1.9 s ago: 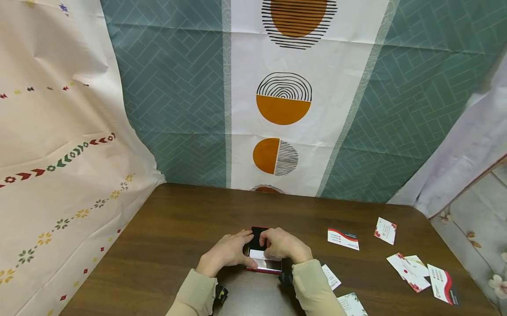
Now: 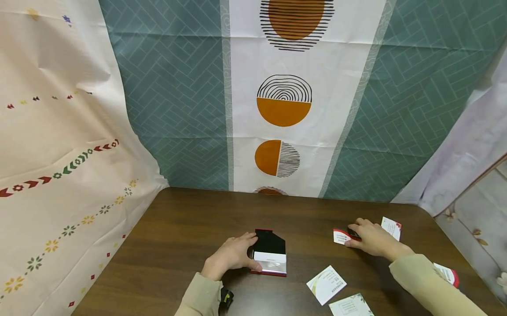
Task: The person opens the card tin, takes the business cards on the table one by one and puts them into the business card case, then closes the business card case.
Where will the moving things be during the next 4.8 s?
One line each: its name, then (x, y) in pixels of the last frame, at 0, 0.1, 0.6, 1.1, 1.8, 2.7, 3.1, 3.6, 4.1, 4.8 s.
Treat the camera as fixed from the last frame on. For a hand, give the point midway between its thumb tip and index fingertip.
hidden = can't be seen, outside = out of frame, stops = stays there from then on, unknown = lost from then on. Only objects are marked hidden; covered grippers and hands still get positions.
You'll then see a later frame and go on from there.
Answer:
business card with red and black wave: (346, 237) (346, 237) (350, 238) (352, 239) (328, 227) (294, 232) (278, 237) (272, 244) (270, 252) (269, 258)
right hand: (344, 237) (346, 238) (349, 239) (351, 232) (329, 220) (299, 226) (285, 230) (276, 237) (272, 244) (271, 254)

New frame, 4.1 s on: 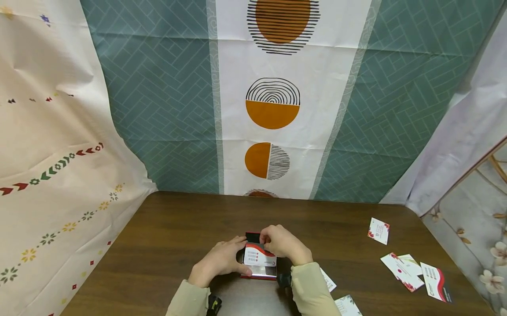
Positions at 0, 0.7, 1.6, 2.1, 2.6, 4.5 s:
business card with red and black wave: (260, 255) (259, 262) stops
right hand: (262, 248) (261, 257) (262, 260) (261, 259) (270, 240) unknown

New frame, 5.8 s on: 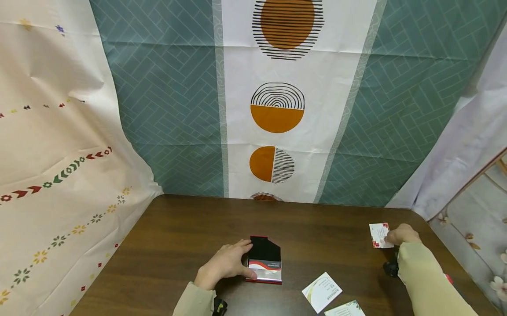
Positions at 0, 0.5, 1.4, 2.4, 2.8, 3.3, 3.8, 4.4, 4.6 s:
white business card with red flowers: hidden (363, 217) (301, 226) (267, 248) (266, 252) (263, 258) (262, 263) stops

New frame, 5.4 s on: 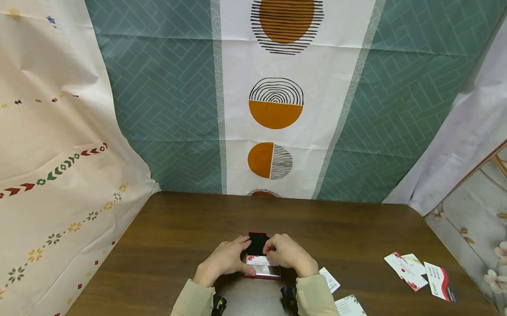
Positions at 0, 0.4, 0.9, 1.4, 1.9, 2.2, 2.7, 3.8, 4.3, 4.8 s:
white business card with yellow-green curves: (329, 282) (329, 282) (329, 282) (319, 285) (322, 283) (323, 283) (326, 287) (285, 243) (264, 244) (263, 247)
right hand: (265, 256) (277, 250) (306, 275) (315, 284) (321, 286) (321, 286) (323, 279) (288, 240) (265, 240) (264, 243)

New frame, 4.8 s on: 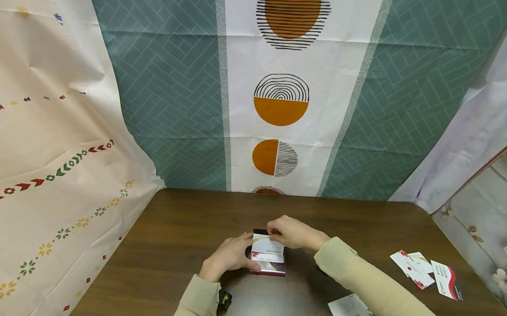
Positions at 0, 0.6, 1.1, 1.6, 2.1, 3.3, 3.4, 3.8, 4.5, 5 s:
white business card with yellow-green curves: (268, 244) (267, 251) (267, 255) (265, 258) stops
right hand: (268, 240) (268, 244) (268, 251) (268, 255) (268, 257) (272, 258) (278, 260) (307, 271) (346, 291) (350, 303)

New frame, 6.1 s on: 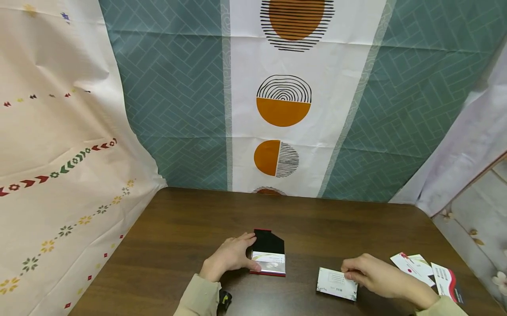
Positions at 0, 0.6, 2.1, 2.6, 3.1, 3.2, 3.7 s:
white business card with green leaves: (337, 284) (297, 251) (268, 251) (267, 253) (265, 257) stops
right hand: (344, 281) (304, 247) (273, 245) (272, 249) (272, 255) stops

